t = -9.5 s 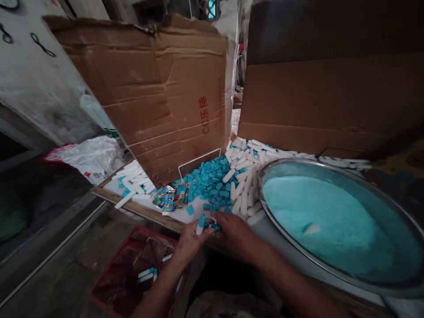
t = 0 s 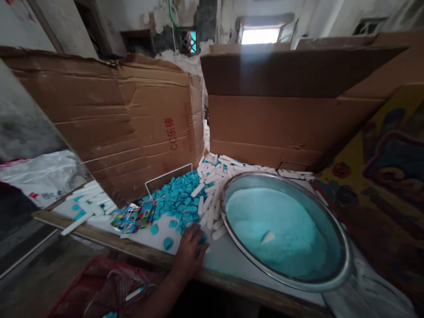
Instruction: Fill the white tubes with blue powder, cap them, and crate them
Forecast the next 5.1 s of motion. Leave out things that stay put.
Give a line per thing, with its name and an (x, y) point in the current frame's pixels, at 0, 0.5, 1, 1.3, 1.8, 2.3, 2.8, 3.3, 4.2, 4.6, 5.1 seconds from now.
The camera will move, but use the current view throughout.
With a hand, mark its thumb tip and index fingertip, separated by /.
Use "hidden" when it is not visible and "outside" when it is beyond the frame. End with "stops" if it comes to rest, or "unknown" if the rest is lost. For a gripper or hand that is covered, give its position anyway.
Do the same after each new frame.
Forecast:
white plastic tube: (197, 189) (197, 189) (197, 189) (199, 193) (211, 248) (218, 258) (208, 268) (206, 264) (199, 261) (201, 263) (197, 263)
small white scoop: (268, 238) (268, 238) (268, 238) (268, 238) (268, 238) (268, 238) (266, 237) (270, 243) (260, 235) (261, 234) (253, 231)
left hand: (204, 245)/(205, 236) (187, 217)/(191, 213) (192, 193)/(194, 195) (192, 200)/(195, 197) (204, 248)/(206, 247) (226, 266)/(225, 264) (211, 264)/(211, 255) (210, 260)/(210, 253) (205, 258)/(206, 255) (206, 260)/(207, 255) (203, 261)/(203, 254)

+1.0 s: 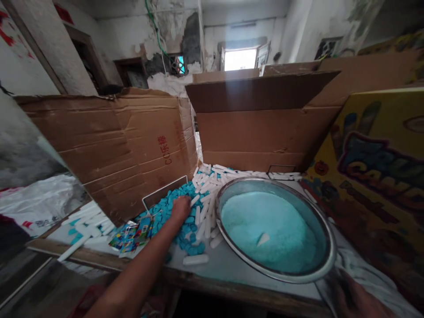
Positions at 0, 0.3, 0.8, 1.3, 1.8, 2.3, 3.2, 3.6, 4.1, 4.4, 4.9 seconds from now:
white plastic tube: (195, 200) (195, 201) (207, 251) (215, 259) (206, 270) (204, 267) (198, 265) (199, 266) (196, 267) (195, 267) (197, 265)
small white scoop: (264, 238) (264, 238) (264, 238) (264, 238) (260, 236) (265, 241) (255, 235) (256, 234) (249, 232) (244, 231) (249, 228)
left hand: (188, 202)/(190, 204) (189, 209)/(192, 206) (201, 252)/(204, 251) (222, 265)/(223, 264) (209, 266)/(210, 258) (208, 263)/(208, 257) (203, 261)/(205, 259) (204, 262)/(206, 259) (201, 264)/(202, 259) (201, 265)/(201, 258) (201, 262)/(202, 254)
right hand: (333, 280)/(332, 273) (334, 280)/(332, 273) (237, 294)/(232, 265) (227, 291)/(218, 272) (266, 232)/(262, 233) (275, 247)/(270, 247) (267, 240)/(262, 241) (266, 238)/(261, 240) (252, 236)/(248, 240) (253, 234)/(245, 232) (259, 233)/(254, 235)

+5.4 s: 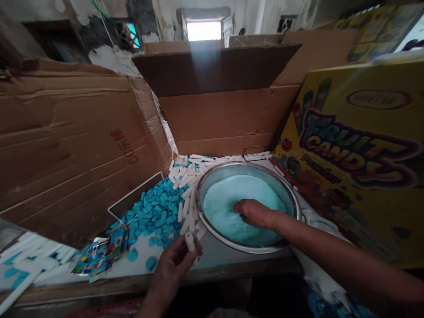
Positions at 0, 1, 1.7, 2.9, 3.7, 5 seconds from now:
white plastic tube: (191, 246) (241, 218) (240, 219) (239, 213) (149, 234) (159, 268)
small white scoop: (237, 214) (252, 207) (249, 197) (250, 209) (242, 217) (242, 217)
left hand: (198, 249)/(198, 244) (243, 224)/(246, 221) (242, 224)/(244, 219) (241, 221)/(244, 214) (158, 237)/(158, 226) (162, 270)/(168, 256)
right hand: (243, 214)/(238, 214) (261, 202)/(251, 206) (254, 201)/(247, 206) (258, 216)/(242, 208) (194, 248)/(189, 254) (170, 252)/(166, 250)

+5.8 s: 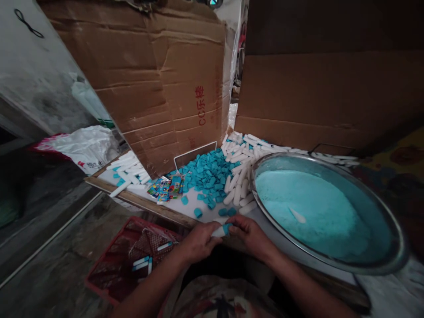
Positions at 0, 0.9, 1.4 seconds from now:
white plastic tube: (219, 232) (189, 240) hidden
small blue cap: (227, 228) (196, 235) hidden
left hand: (221, 238)/(226, 233) (198, 247)/(200, 250) unknown
right hand: (229, 229)/(226, 230) (221, 256)/(216, 236) outside

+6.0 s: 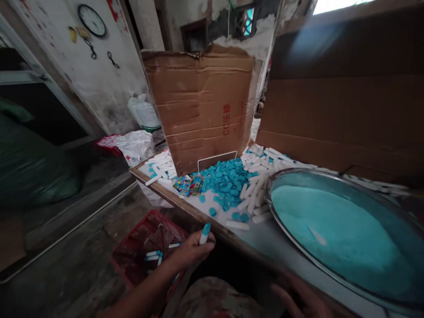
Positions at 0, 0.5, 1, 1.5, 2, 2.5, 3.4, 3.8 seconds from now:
white plastic tube: (204, 237) (152, 236) hidden hidden hidden hidden hidden hidden
small white scoop: (318, 237) (318, 237) (318, 237) (318, 237) (318, 237) (318, 237) (306, 229) hidden
small blue cap: (207, 228) (154, 229) hidden hidden hidden hidden hidden hidden
white plastic tube: (237, 225) (237, 225) (237, 225) (240, 225) (228, 226) (209, 216) (236, 224) (238, 223)
left hand: (212, 245)/(211, 244) (166, 237)/(156, 244) unknown

